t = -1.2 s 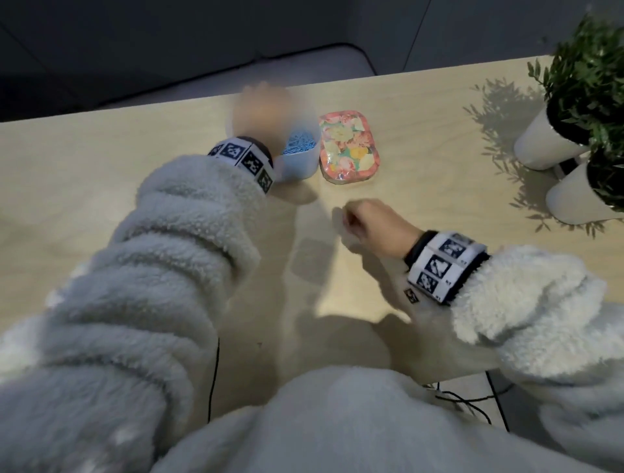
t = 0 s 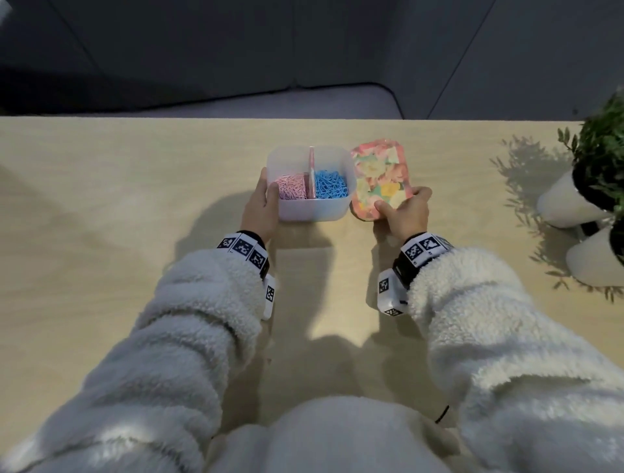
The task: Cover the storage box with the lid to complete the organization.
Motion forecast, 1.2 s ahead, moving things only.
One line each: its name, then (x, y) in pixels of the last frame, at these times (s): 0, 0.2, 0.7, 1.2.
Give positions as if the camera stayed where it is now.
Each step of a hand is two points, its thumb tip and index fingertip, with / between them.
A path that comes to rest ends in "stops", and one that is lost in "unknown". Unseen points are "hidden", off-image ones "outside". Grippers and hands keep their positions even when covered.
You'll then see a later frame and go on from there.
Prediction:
pink floral box lid: (380, 178) (419, 163) (317, 181) (313, 181)
left hand: (277, 179)/(271, 165) (276, 188)/(271, 173) (273, 154)/(278, 154) (275, 161)/(280, 162)
right hand: (381, 201)/(409, 194) (440, 158)/(452, 138) (335, 154)/(340, 164) (334, 145)/(336, 157)

